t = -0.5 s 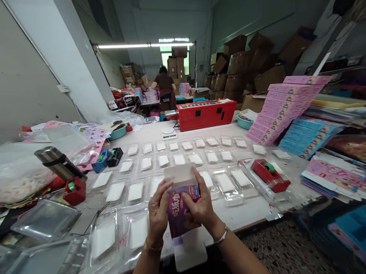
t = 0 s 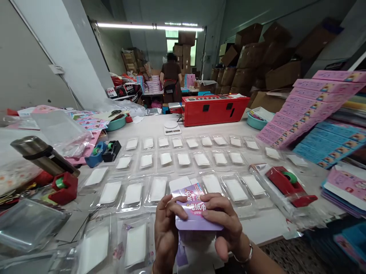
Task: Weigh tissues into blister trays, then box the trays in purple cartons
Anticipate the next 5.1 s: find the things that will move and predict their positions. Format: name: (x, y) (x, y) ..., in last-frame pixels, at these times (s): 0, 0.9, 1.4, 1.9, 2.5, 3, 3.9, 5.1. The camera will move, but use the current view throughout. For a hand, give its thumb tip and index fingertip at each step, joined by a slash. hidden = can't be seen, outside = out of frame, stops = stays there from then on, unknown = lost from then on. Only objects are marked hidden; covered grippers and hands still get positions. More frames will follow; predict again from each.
purple printed carton: (196, 217) (202, 211) (231, 223) (202, 230) (191, 234) (183, 236) (186, 224) (190, 225)
clear blister tray with tissues: (236, 190) (236, 190) (236, 190) (236, 190) (236, 190) (247, 211) (251, 217) (226, 251)
left hand: (179, 226)/(171, 200) (188, 215)/(193, 220) (163, 201)/(160, 181) (225, 255)/(225, 217) (202, 246)/(213, 226) (205, 260)/(218, 233) (199, 248)/(203, 224) (208, 253)/(211, 230)
right hand: (217, 246)/(207, 215) (207, 241)/(208, 199) (192, 233)/(182, 218) unknown

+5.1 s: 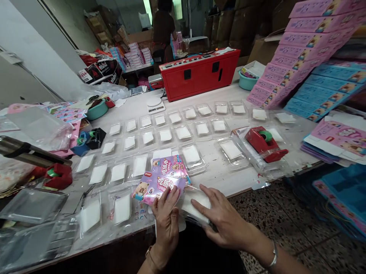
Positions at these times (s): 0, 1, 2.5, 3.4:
purple printed carton: (160, 190) (165, 187) (156, 183) (160, 181)
clear blister tray with tissues: (194, 204) (191, 197) hidden hidden
left hand: (175, 207)/(179, 191) (181, 202)/(185, 187) (129, 165)/(151, 164) (159, 188)/(162, 177)
right hand: (211, 222)/(192, 201) (192, 204)/(186, 190) (165, 179)/(166, 161) (170, 183)/(167, 179)

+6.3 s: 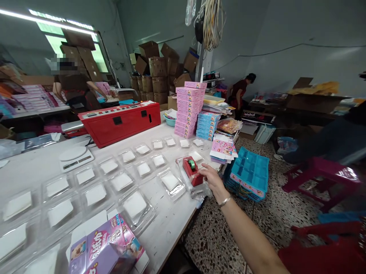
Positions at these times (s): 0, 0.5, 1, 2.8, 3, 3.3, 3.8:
purple printed carton: hidden (88, 263) outside (175, 187) (224, 175) (227, 176) (215, 175)
right hand: (196, 170)/(199, 165) (182, 197)/(188, 176) (109, 271)/(135, 215) (201, 197)/(197, 184) (237, 178)/(235, 175) (238, 179)/(237, 178) (225, 176)/(225, 176)

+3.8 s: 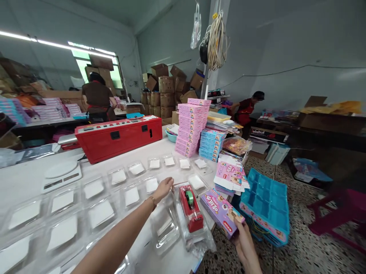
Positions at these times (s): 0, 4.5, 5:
right hand: (234, 217)/(234, 214) (180, 249)/(211, 224) (192, 222)/(199, 210)

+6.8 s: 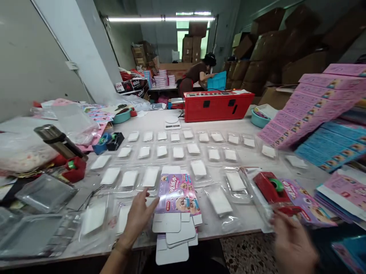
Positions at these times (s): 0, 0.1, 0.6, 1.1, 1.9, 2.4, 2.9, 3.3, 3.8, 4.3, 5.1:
purple printed carton: (176, 194) (175, 194) (174, 200) (167, 210) (164, 212) (166, 193) (175, 190) (179, 188) (176, 189) (175, 189) (177, 200)
left hand: (157, 196)/(150, 189) (163, 198)/(156, 190) (167, 210)/(162, 199) (151, 179)/(154, 173) (145, 190)/(147, 174) (153, 194)/(152, 177) (173, 197)/(171, 195) (172, 192)/(173, 193) (170, 196)/(170, 196) (168, 192)/(164, 197) (185, 243)/(190, 203)
right hand: (251, 213)/(252, 206) (215, 206)/(217, 196) (187, 200)/(187, 197) (185, 226)/(184, 208) (177, 198)/(191, 180) (175, 209)/(178, 192) (182, 195)/(182, 194) (182, 192)/(184, 192) (185, 194)/(184, 195) (183, 208)/(186, 189) (215, 220)/(221, 201)

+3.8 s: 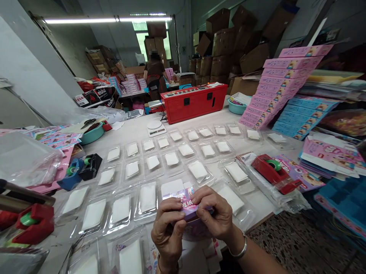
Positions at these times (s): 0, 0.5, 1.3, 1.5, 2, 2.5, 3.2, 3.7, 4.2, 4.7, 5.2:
purple printed carton: (189, 209) (188, 211) (185, 213) (184, 218) (193, 223) (195, 222) (192, 219) (192, 219) (192, 216) (198, 222) (186, 215)
clear blister tray with tissues: (232, 200) (232, 200) (232, 200) (228, 198) (232, 201) (259, 243) (234, 240) (231, 243) (231, 238) (209, 234) (184, 207)
left hand: (182, 220)/(183, 219) (178, 216)/(176, 224) (210, 261)/(202, 212) outside/(208, 217) outside/(215, 232) (195, 225)/(197, 211) (211, 237)/(214, 220) (213, 239)/(217, 222) (213, 235)/(217, 219) (182, 212)/(189, 210) (172, 201)/(176, 190)
right hand: (200, 211)/(199, 213) (206, 234)/(200, 204) (232, 221)/(232, 198) (225, 214)/(226, 194) (239, 220)/(229, 201) (274, 268)/(249, 234) (244, 266)/(222, 232) (226, 251)/(215, 225) (240, 264)/(232, 246) (216, 233)/(216, 217) (203, 211)/(195, 199)

